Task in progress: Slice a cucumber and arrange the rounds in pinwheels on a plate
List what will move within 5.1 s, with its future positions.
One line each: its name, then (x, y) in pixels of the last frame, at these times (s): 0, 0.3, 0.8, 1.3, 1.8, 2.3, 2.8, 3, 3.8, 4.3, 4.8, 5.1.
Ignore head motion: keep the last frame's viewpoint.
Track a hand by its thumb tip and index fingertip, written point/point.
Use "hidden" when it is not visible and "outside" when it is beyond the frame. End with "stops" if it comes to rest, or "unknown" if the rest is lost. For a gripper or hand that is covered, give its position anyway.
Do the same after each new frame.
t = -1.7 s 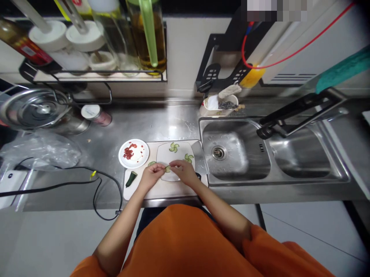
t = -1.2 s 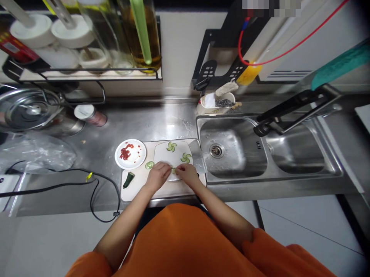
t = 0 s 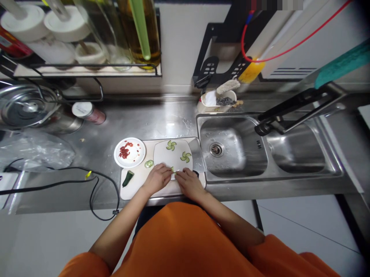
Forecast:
thin cucumber slice: (149, 163) (149, 163) (149, 163) (149, 163) (148, 164) (148, 164) (162, 168) (166, 170) (172, 171) stops
left hand: (171, 175)/(175, 173) (171, 176)/(175, 173) (171, 176)/(175, 172) (154, 172)/(157, 167) (145, 167)/(145, 165) (145, 168)/(145, 167) (159, 170)/(159, 166) (163, 168)/(163, 167) (169, 173)/(169, 172) (170, 174)/(172, 173) stops
right hand: (179, 181)/(174, 177) (179, 181)/(175, 178) (178, 182)/(174, 177) (178, 182)/(175, 179) (179, 181)/(176, 178) (179, 178)/(176, 174) (168, 165)/(165, 162) (168, 166)/(166, 167) (175, 168)/(174, 170) stops

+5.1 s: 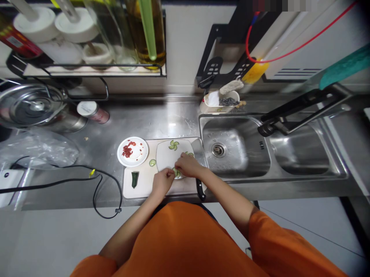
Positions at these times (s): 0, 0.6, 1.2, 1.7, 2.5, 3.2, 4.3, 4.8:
thin cucumber slice: (152, 162) (152, 162) (152, 162) (152, 162) (152, 162) (152, 162) (168, 171) (165, 163)
left hand: (173, 175)/(175, 173) (172, 176)/(174, 175) (172, 176)/(174, 175) (172, 175)/(174, 170) (170, 173)/(172, 167) (151, 164)/(150, 162) (166, 168)/(168, 169) (164, 164)/(163, 162)
right hand: (178, 167)/(178, 170) (179, 168)/(176, 168) (177, 169)/(176, 170) (180, 169)/(178, 169) (184, 172)/(182, 171) (184, 175)/(183, 175) (172, 169)/(170, 171) (170, 161)/(169, 162)

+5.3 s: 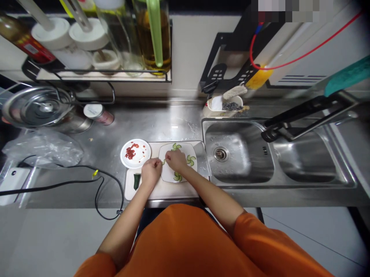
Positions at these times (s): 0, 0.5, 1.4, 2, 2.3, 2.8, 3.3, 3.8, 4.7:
thin cucumber slice: (155, 165) (155, 165) (155, 165) (155, 164) (156, 165) (156, 163) (162, 166) (166, 169) (165, 162)
left hand: (160, 162)/(161, 164) (160, 165)/(160, 162) (152, 167)/(151, 165) (154, 167)/(152, 165) (153, 166)/(152, 166) (153, 166)/(152, 165) (161, 171)/(162, 170) (164, 165)/(165, 167) (161, 160)/(163, 159)
right hand: (169, 157)/(167, 159) (169, 160)/(169, 161) (176, 167)/(173, 164) (176, 173)/(173, 171) (176, 174)/(173, 172) (176, 174)/(173, 172) (169, 167)/(163, 165) (170, 168)/(168, 170) (168, 165)/(168, 163)

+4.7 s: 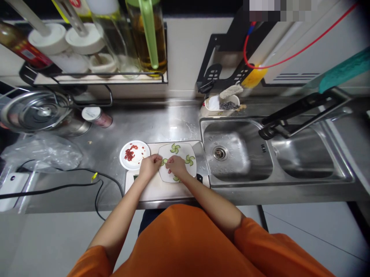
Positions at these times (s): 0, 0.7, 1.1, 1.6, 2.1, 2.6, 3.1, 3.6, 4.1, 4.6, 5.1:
small red chili piece: hidden hidden hidden hidden hidden hidden hidden (131, 151) (160, 165) (164, 164) (164, 163)
left hand: (160, 160)/(162, 159) (161, 160)/(163, 161) (160, 159)/(162, 160) (160, 159)/(162, 161) (154, 158)/(156, 155) (141, 175)/(142, 172) (129, 154)/(130, 152) (130, 149)/(131, 150) (159, 165)/(160, 166) (162, 165)/(163, 164) (163, 165)/(163, 164)
right hand: (167, 165)/(167, 164) (168, 164)/(167, 163) (169, 163)/(167, 162) (169, 164)/(167, 166) (172, 167)/(169, 168) (197, 179)/(192, 179) (196, 181)/(193, 178) (195, 181)/(192, 177) (180, 174)/(178, 174) (169, 163)/(168, 166) (167, 162)/(166, 165)

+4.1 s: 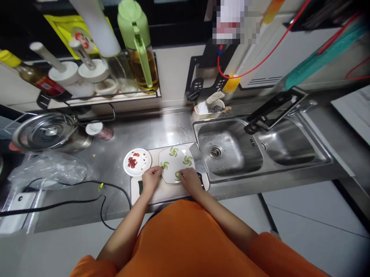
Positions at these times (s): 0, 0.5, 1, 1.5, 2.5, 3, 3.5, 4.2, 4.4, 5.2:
small red chili piece: hidden hidden hidden hidden hidden hidden (135, 158) (174, 154) stops
left hand: (161, 168)/(162, 169) (164, 168)/(165, 167) (165, 168)/(165, 167) (164, 168)/(165, 167) (163, 169)/(164, 168) (133, 158)/(132, 157) (133, 157)/(132, 156) (172, 153)/(173, 153) stops
right hand: (181, 174)/(179, 174) (170, 165)/(169, 169) (168, 165)/(168, 168) (168, 164)/(168, 167) (169, 165)/(169, 168) (173, 166)/(172, 169) (174, 167)/(173, 170) (182, 159)/(180, 162) (182, 158)/(180, 161) (178, 157)/(175, 152)

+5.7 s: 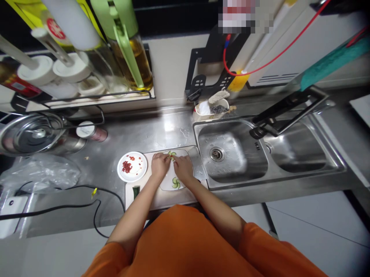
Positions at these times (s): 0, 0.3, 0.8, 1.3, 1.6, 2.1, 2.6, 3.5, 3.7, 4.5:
small red chili piece: hidden hidden hidden (130, 160) (163, 165) (186, 166) stops
left hand: (169, 157)/(169, 156) (166, 157)/(167, 156) (125, 162)/(124, 160) (127, 158)/(127, 156) (158, 165)/(160, 165) (184, 166)/(184, 167) (186, 167)/(186, 167) (185, 167)/(186, 166) (184, 166)/(185, 165) (132, 162)/(133, 160)
right hand: (175, 161)/(173, 156) (176, 162)/(174, 157) (177, 173)/(175, 171) (178, 175)/(176, 174) (187, 174)/(184, 173) (189, 168)/(189, 168) (189, 166)/(188, 167) (190, 166)/(189, 168) (190, 167)/(190, 168) (184, 175)/(183, 177)

